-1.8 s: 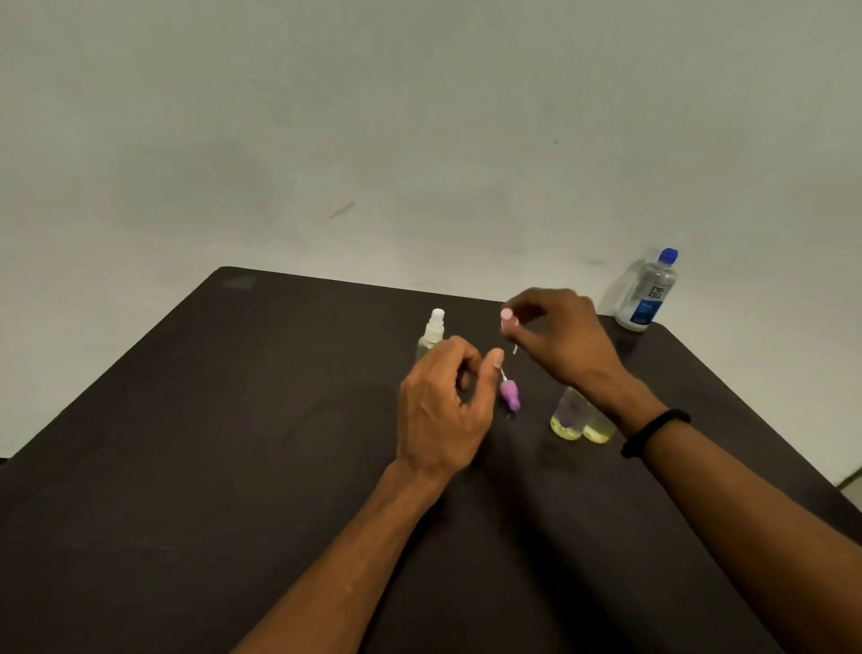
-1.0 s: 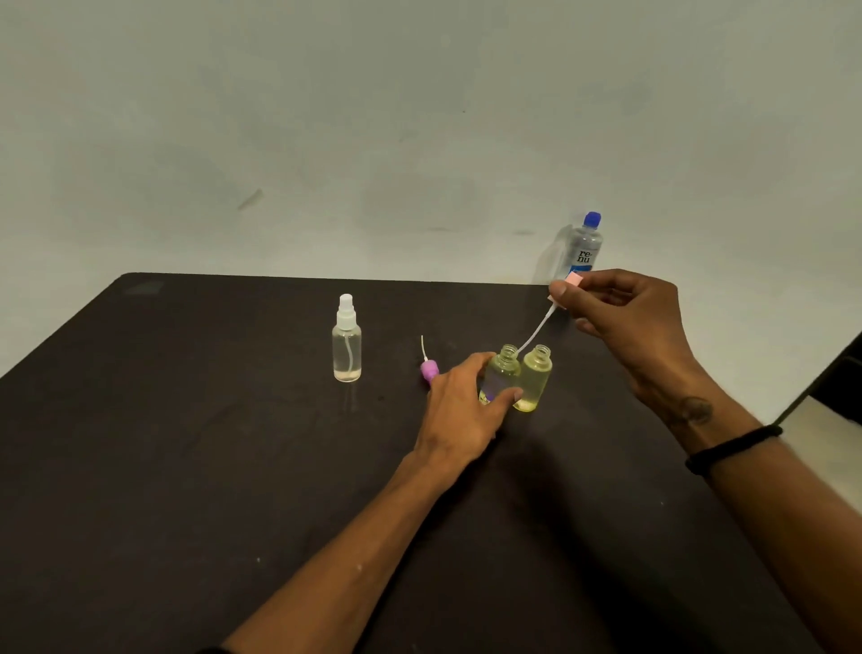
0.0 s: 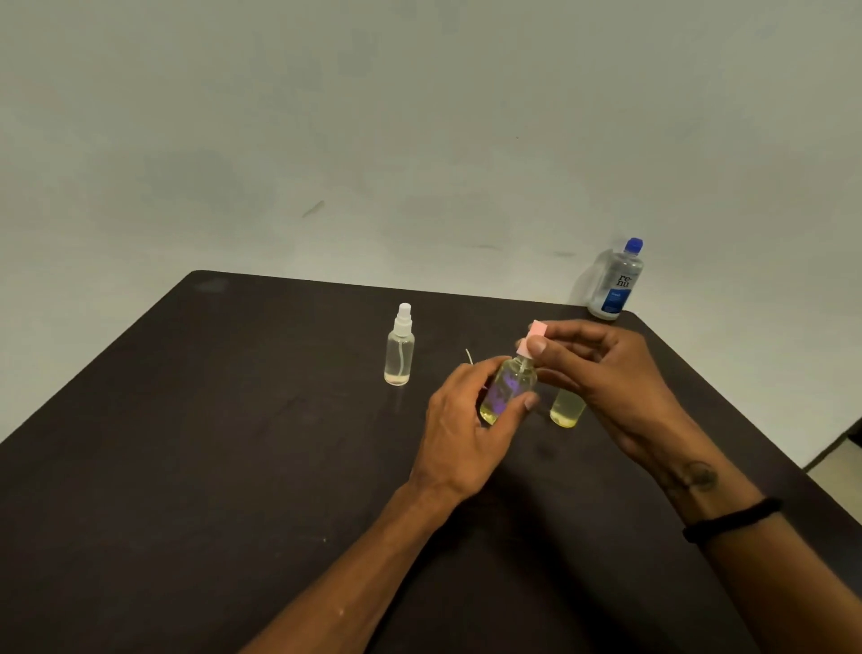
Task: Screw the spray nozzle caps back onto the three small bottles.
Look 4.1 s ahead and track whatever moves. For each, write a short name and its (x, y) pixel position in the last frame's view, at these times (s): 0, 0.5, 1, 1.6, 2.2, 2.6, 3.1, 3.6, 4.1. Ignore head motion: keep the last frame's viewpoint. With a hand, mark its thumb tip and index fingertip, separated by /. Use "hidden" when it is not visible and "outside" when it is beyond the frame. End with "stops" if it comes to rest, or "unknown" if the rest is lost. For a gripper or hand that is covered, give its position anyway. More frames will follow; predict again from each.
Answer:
pink spray nozzle cap: (532, 337) (522, 336) (525, 340) (527, 337) (527, 337) (526, 337) (506, 327) (467, 318) (441, 339)
small bottle with purple flower print: (506, 390) (502, 382) (508, 384) (512, 389) (516, 393) (515, 394) (497, 383) (463, 368) (437, 374)
left hand: (532, 394)/(510, 359) (519, 381)/(508, 350) (525, 385)/(514, 356) (522, 383)/(517, 361) (520, 381)/(528, 373) (519, 377)/(530, 373) (499, 368)/(508, 363) (470, 355)/(472, 354) (455, 374)/(428, 350)
right hand: (537, 346)/(534, 329) (536, 336)/(526, 307) (532, 335)/(526, 304) (545, 339)/(519, 317) (540, 334)/(510, 318) (542, 318)/(515, 306) (505, 341)/(492, 321) (474, 325)/(462, 315) (443, 348)/(443, 329)

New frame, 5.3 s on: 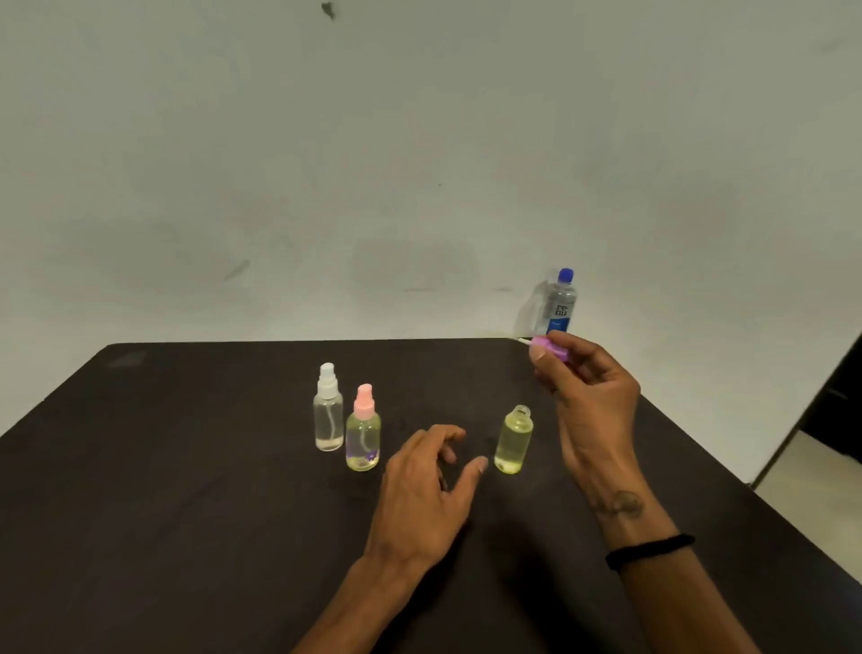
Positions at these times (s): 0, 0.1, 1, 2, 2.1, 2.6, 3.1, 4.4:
purple spray nozzle cap: (550, 349) (565, 350) (586, 370) (546, 387) (546, 389) (544, 390) (552, 393) (534, 389)
slim small bottle of yellow liquid: (513, 441) (513, 441) (496, 418) (525, 431) (526, 432) (526, 434) (531, 440) (525, 432)
left hand: (484, 460)/(467, 437) (504, 456)/(471, 412) (512, 424)/(492, 405) (537, 434)/(528, 419) (537, 435)/(528, 420) (533, 436)/(531, 425) (541, 442)/(535, 431) (530, 432)/(529, 425)
right hand: (537, 353)/(553, 333) (557, 352)/(572, 336) (590, 374)/(600, 361) (553, 395)/(548, 377) (550, 395)/(544, 378) (550, 395)/(535, 379) (541, 396)/(541, 385) (544, 396)/(527, 376)

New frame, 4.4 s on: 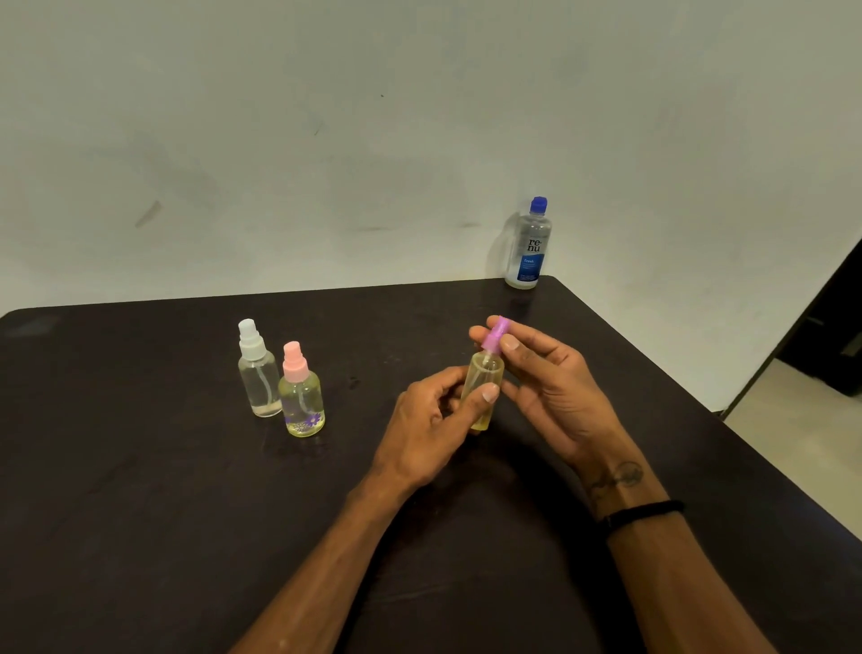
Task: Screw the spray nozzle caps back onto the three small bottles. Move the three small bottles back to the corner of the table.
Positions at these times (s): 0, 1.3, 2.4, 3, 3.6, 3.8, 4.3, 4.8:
pink spray nozzle cap: (295, 361) (295, 361) (295, 361) (295, 361) (82, 353) (94, 284) (118, 253) (114, 252)
purple spray nozzle cap: (496, 336) (491, 337) (311, 374) outside outside outside (72, 251) (72, 249)
small bottle with purple flower print: (302, 405) (302, 405) (302, 405) (302, 405) (92, 413) (100, 331) (130, 285) (128, 287)
slim small bottle of yellow liquid: (481, 387) (477, 388) (333, 447) (35, 515) (17, 378) (28, 321) (93, 287) (86, 287)
left hand: (490, 385)/(491, 376) (493, 391)/(487, 373) (353, 446)/(347, 434) (49, 515)/(32, 476) (21, 382)/(11, 357) (31, 320)/(18, 305) (95, 286)/(82, 278) (82, 296)/(55, 288)
right hand: (506, 343)/(488, 321) (493, 347)/(491, 335) (316, 390)/(330, 359) (261, 408)/(335, 342) (50, 419)/(87, 375) (65, 321)/(103, 304) (113, 280)/(133, 274) (117, 297)/(147, 264)

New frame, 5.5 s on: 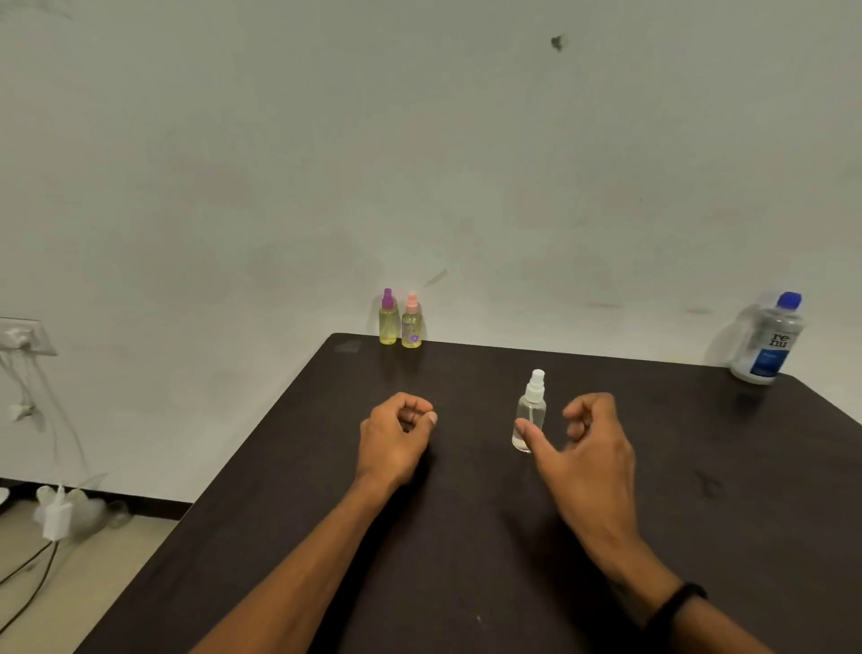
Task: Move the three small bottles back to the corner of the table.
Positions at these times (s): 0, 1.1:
clear spray bottle with white cap: (529, 414) (439, 321)
left hand: (431, 413)/(431, 411) (401, 350)/(395, 346)
right hand: (518, 425)/(566, 420) (430, 326)/(444, 323)

